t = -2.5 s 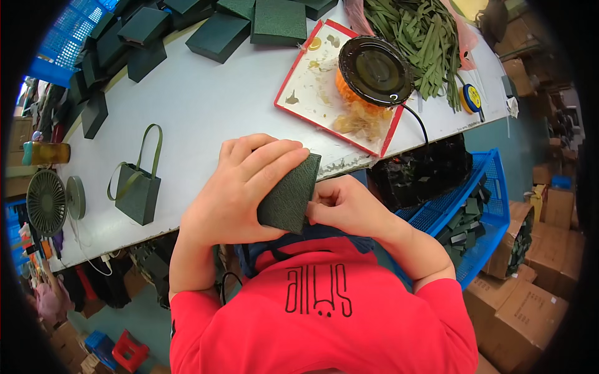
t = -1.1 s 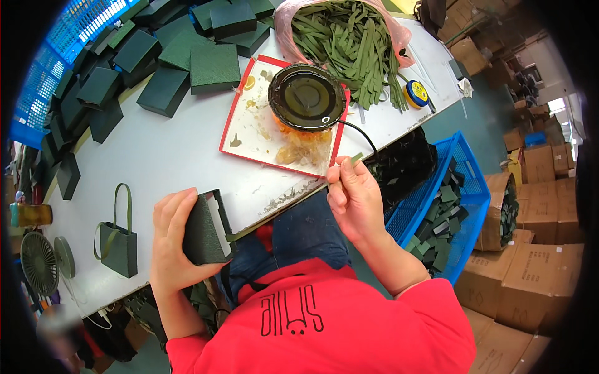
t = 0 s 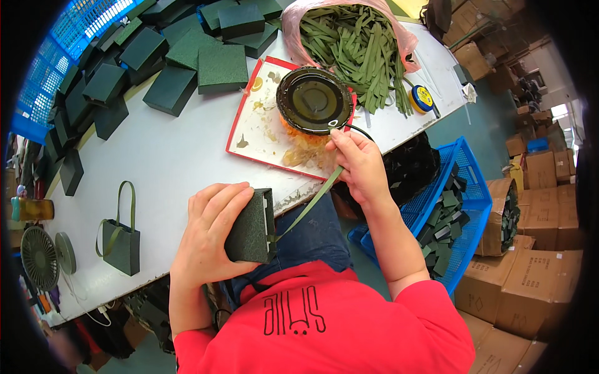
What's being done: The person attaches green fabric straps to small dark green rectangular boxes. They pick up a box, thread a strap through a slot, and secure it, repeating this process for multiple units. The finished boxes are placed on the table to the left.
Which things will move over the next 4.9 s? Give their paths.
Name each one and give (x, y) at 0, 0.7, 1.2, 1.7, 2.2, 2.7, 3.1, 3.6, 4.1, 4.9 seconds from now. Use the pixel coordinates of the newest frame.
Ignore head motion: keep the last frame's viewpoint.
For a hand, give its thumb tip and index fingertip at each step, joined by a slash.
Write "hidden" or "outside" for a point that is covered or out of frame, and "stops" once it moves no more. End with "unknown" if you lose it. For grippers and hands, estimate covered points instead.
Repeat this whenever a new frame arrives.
dark green box: (251, 226) (250, 239) (254, 243) (248, 236) (247, 229) (209, 206) (184, 216) (154, 204) (177, 226) (172, 240)
green fabric strap: (314, 200) (307, 257) (286, 249) (299, 230) (288, 203) (266, 177) (176, 146) (175, 172) (175, 199) (172, 239)
green fabric strap: hidden hidden hidden hidden hidden hidden hidden (373, 108) (362, 133) (336, 158)
left hand: (248, 256)/(248, 192) (255, 266)/(251, 197) (255, 266)/(263, 208) (251, 260)/(250, 198) (252, 254)/(247, 191) (220, 228)/(199, 175) (164, 204)/(158, 192) (173, 223)/(161, 232) (196, 255)/(185, 190) (191, 272)/(166, 201)
right hand: (335, 131)/(329, 148) (281, 215)/(287, 229) (277, 220)/(290, 228) (290, 201)/(282, 205) (272, 242)/(275, 236) (316, 194)/(313, 187) (378, 108)/(368, 103) (380, 109)/(378, 103) (348, 143)/(341, 150) (337, 131)/(335, 144)

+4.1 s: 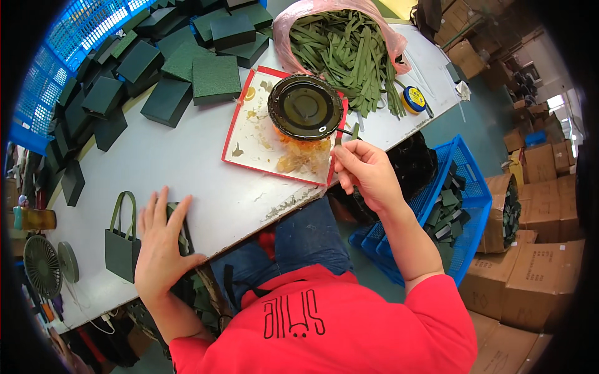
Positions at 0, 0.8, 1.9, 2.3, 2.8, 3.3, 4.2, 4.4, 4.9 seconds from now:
dark green box: (177, 234) (173, 248) (238, 230) (246, 229) (229, 218) (220, 230) (235, 230) (235, 230) (240, 237)
green fabric strap: (175, 208) (173, 246) (242, 229) (252, 230) (232, 221) (216, 237) (232, 235) (232, 235) (241, 242)
green fabric strap: (354, 137) (330, 163) (274, 237) (277, 235) (273, 222) (287, 214) (292, 203) (293, 204) (295, 248)
left hand: (197, 262)/(184, 199) (192, 278)/(166, 209) (250, 254)/(239, 188) (254, 252)/(247, 193) (248, 244)/(223, 179) (238, 258)/(210, 194) (247, 259)/(230, 194) (245, 260)/(229, 194) (255, 267)/(233, 194)
right hand: (340, 148)/(334, 155) (329, 136)/(328, 149) (260, 241)/(273, 246) (261, 241)/(277, 246) (282, 232)/(279, 244) (336, 184)/(318, 175) (327, 137)/(318, 152) (328, 137)/(320, 151) (283, 212)/(283, 222)

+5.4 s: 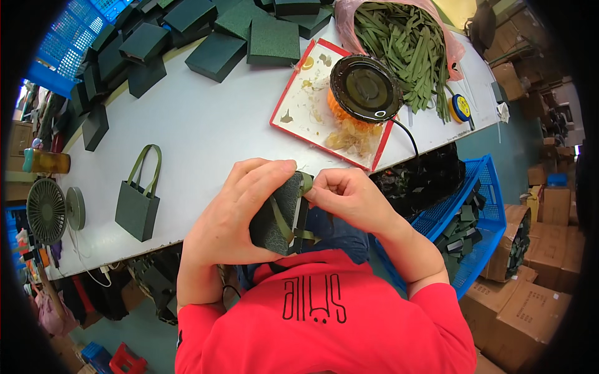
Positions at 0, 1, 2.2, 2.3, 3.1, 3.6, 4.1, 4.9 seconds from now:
dark green box: (279, 215) (281, 207) (141, 214) stops
dark green box: (215, 56) (215, 56) (215, 56) (215, 56) (219, 153) (229, 171) (235, 180) (241, 181)
green fabric strap: (280, 218) (285, 211) (146, 156) stops
green fabric strap: (314, 236) (318, 183) (153, 151) stops
green fabric strap: hidden hidden hidden hidden hidden (408, 68) (427, 78) (409, 157)
left hand: (285, 240)/(295, 169) (283, 227)/(297, 164) (211, 91)/(198, 57) (221, 70)/(210, 41) (230, 172)/(211, 131) (235, 205)/(236, 153) (244, 215)/(235, 147) (251, 213)/(240, 147)
right hand: (306, 192)/(313, 206) (294, 220)/(308, 223) (439, 140)/(431, 141) (437, 135)/(427, 133) (405, 83)/(403, 69) (408, 71)/(406, 67) (431, 74)/(430, 75) (414, 142)/(405, 145)

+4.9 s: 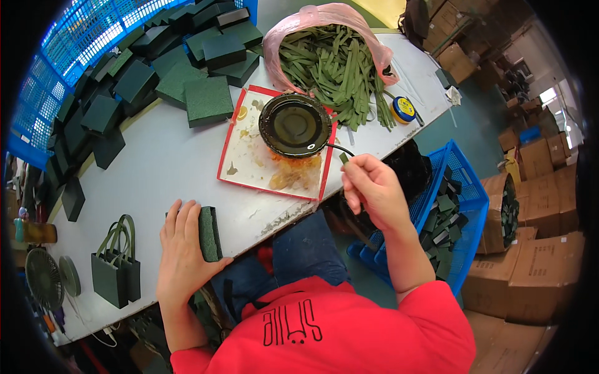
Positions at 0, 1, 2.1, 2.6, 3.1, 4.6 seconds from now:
dark green box: (204, 235) (210, 232) (242, 247) (221, 234) (215, 243) (230, 242)
green fabric strap: (350, 178) (314, 190) (261, 264) (249, 245) (280, 232) (299, 236)
left hand: (222, 260)/(198, 205) (231, 259)/(200, 198) (250, 264)/(243, 209) (244, 258)/(212, 195) (237, 269)/(207, 207) (248, 271)/(225, 204)
right hand: (351, 163)/(345, 168) (315, 184)/(315, 191) (257, 260)/(274, 267) (276, 264)/(272, 269) (329, 199)/(311, 192) (317, 174)/(309, 185)

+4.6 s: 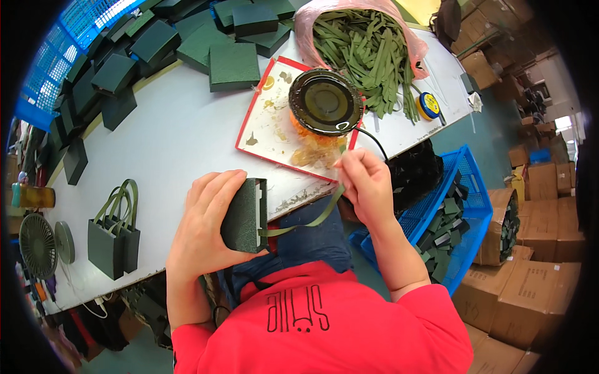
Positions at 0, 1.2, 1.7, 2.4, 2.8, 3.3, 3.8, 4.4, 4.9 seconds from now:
dark green box: (244, 216) (257, 227) (264, 227) (235, 211) (180, 208) (195, 200) stops
green fabric strap: (318, 218) (316, 248) (295, 235) (292, 213) (206, 139) (170, 138) stops
left hand: (257, 249)/(244, 174) (259, 247)/(264, 187) (263, 252)/(272, 190) (243, 237)/(229, 172) (179, 205)/(162, 172) (187, 203)/(182, 191) (354, 239)/(359, 226) (352, 244)/(353, 242) (352, 234)/(357, 223)
right hand: (344, 155)/(334, 166) (282, 200)/(281, 214) (283, 203)/(283, 213) (334, 169)/(332, 178) (404, 139)/(393, 136) (411, 175)/(392, 191) (350, 229)/(352, 228) (378, 210)/(360, 224) (365, 233)/(365, 227)

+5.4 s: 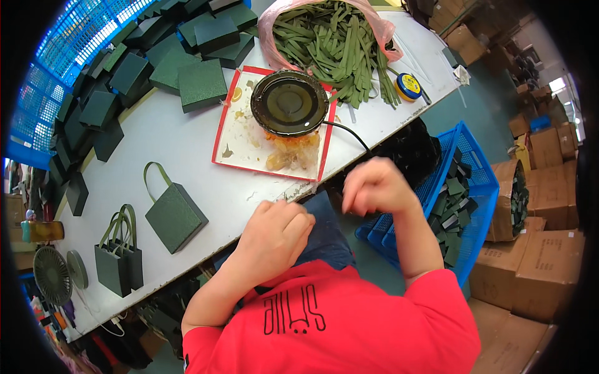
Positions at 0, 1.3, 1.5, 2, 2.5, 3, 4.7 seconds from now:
dark green box: (176, 218) (188, 216) (190, 221) (205, 218) (211, 217) (223, 223) (222, 225)
green fabric strap: (150, 164) (201, 199) (199, 236) (209, 232) (215, 231) (222, 244) (217, 252)
green fabric strap: hidden (351, 156) (331, 148) (324, 144) (322, 149) (268, 230) (285, 218)
left hand: (304, 232)/(308, 227) (216, 250)/(216, 217) (209, 246)/(204, 200) (221, 244)/(209, 194) (227, 241)/(213, 193) (248, 249)/(223, 186) (246, 251)/(217, 190)
right hand: (344, 202)/(348, 199) (353, 150)/(349, 152) (331, 137)/(327, 140) (323, 129)/(321, 137) (322, 131)/(324, 140) (270, 229)/(278, 230) (322, 188)/(304, 180)

